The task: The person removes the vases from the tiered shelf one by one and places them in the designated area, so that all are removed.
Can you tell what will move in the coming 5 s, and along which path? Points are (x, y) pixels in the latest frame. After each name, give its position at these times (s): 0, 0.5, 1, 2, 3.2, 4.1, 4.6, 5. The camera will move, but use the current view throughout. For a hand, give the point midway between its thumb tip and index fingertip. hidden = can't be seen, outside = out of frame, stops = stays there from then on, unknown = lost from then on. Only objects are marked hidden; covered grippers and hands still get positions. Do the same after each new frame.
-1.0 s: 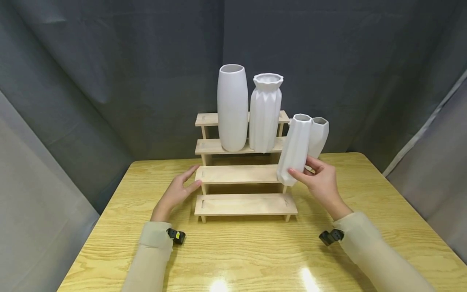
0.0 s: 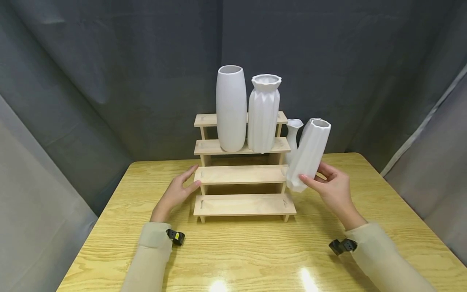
small white tapered faceted vase: (309, 156) (317, 161) (319, 165) (311, 162) (304, 158) (299, 158) stops
right hand: (310, 168) (318, 172) (321, 175) (313, 170) (307, 165) (304, 165) stops

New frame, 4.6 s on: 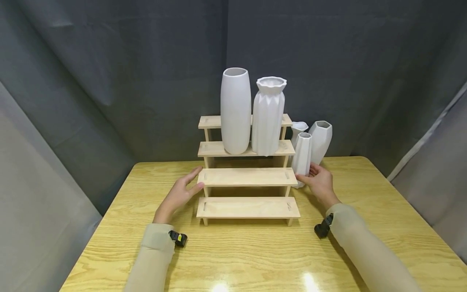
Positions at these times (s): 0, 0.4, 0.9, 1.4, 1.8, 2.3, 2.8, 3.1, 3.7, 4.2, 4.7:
right hand: (305, 168) (306, 169) (306, 169) (307, 166) (311, 167) (315, 169) (315, 170) (313, 171) (308, 176) (302, 175) (295, 169)

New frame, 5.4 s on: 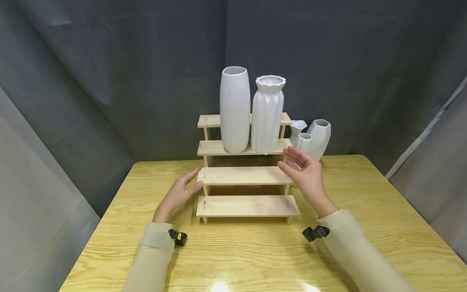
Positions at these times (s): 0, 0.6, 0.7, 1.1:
right hand: (289, 156) (282, 144) (281, 142) (278, 135)

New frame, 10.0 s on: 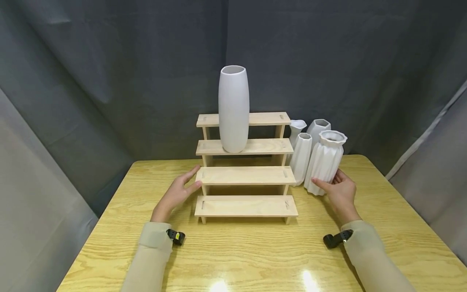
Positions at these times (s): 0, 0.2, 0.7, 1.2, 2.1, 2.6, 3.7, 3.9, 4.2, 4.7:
right hand: (327, 171) (327, 171) (325, 172) (323, 172) (324, 172) (329, 172) (329, 179) (328, 179) (324, 178) (310, 179)

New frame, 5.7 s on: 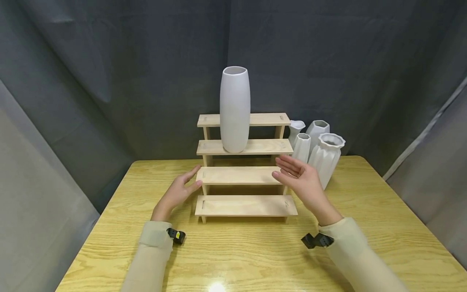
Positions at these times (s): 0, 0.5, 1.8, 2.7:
right hand: (283, 164) (274, 153) (254, 130) (240, 127)

